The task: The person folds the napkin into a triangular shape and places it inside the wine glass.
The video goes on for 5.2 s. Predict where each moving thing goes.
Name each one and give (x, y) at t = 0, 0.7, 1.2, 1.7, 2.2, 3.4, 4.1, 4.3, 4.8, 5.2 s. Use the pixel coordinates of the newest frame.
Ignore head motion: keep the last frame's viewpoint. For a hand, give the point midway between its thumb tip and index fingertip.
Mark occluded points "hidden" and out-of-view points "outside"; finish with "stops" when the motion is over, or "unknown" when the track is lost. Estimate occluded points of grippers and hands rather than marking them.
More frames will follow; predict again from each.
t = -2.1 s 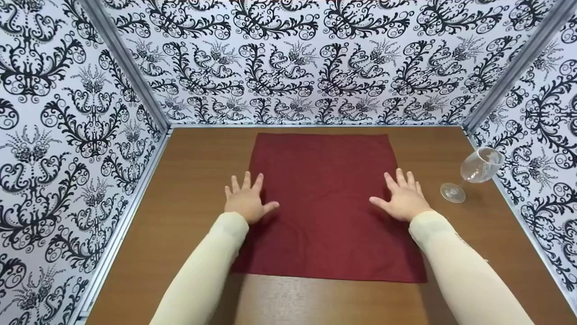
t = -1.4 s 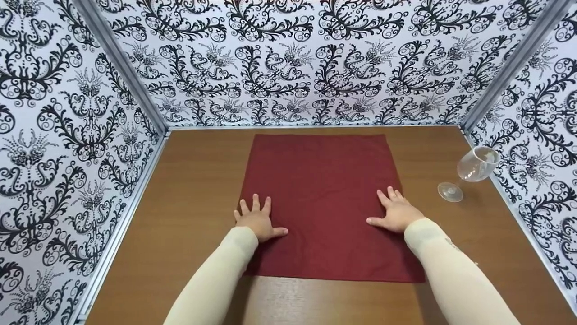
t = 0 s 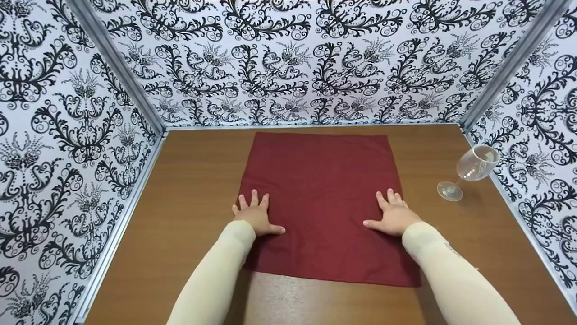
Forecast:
right hand: (373, 209) (372, 210) (372, 210) (372, 212) (371, 214) (369, 205) (369, 208) (369, 208) (369, 210) (373, 198)

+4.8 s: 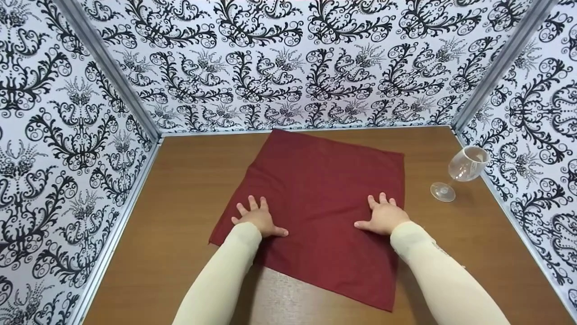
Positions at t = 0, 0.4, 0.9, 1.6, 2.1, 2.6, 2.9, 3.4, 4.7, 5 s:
right hand: (364, 212) (368, 200) (365, 205) (365, 208) (368, 202) (366, 208) (366, 210) (370, 203) (373, 208) (374, 207)

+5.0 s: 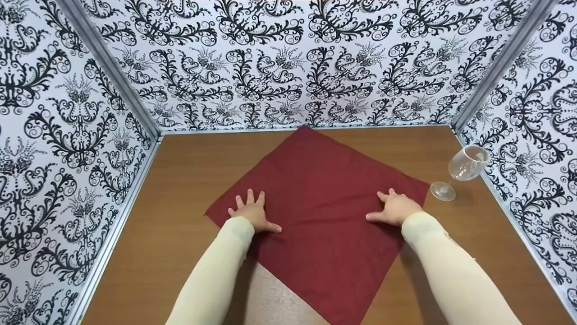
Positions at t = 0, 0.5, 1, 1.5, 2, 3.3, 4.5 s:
right hand: (374, 206) (376, 206) (377, 207) (376, 207) (378, 206) (382, 208) (353, 237)

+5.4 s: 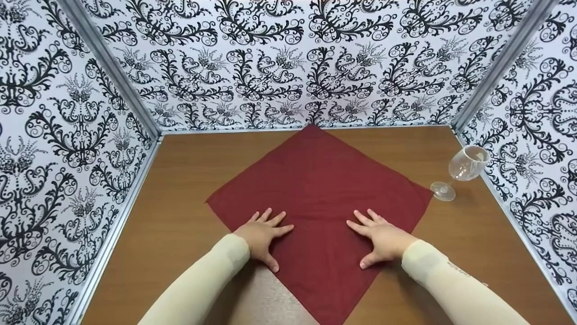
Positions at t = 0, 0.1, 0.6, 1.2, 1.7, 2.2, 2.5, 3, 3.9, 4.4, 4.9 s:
right hand: (355, 247) (356, 250) (355, 251) (352, 258) (352, 258) (351, 256) (349, 251) (350, 246) (363, 252) (368, 231) (371, 224)

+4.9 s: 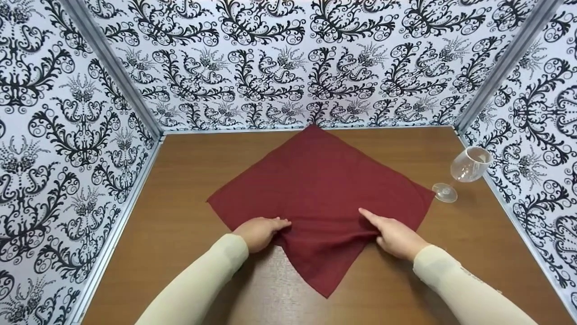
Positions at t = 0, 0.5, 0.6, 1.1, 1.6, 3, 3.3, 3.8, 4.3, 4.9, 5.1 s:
left hand: (287, 230) (281, 231) (280, 226) (273, 214) (270, 220) (275, 217) (273, 211) (272, 218) (273, 213) stops
right hand: (371, 226) (370, 220) (370, 219) (368, 216) (376, 218) (368, 216) (374, 212) (369, 216) (367, 214) (362, 209) (365, 209)

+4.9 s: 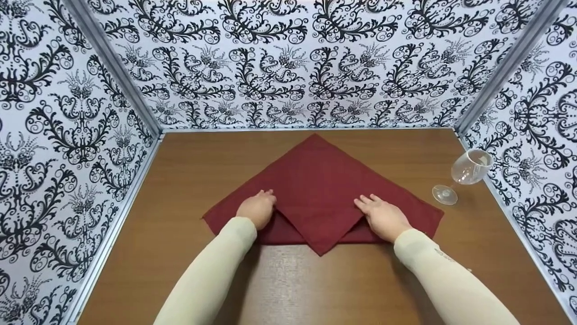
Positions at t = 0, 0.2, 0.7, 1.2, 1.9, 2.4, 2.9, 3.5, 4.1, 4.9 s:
dark red cloth napkin: (320, 202) (320, 202) (321, 204) (320, 204) (321, 207) (320, 205) (321, 208) (321, 208) (322, 211) (322, 214)
right hand: (362, 210) (365, 210) (366, 207) (364, 206) (366, 206) (363, 197) (363, 207) (364, 202) stops

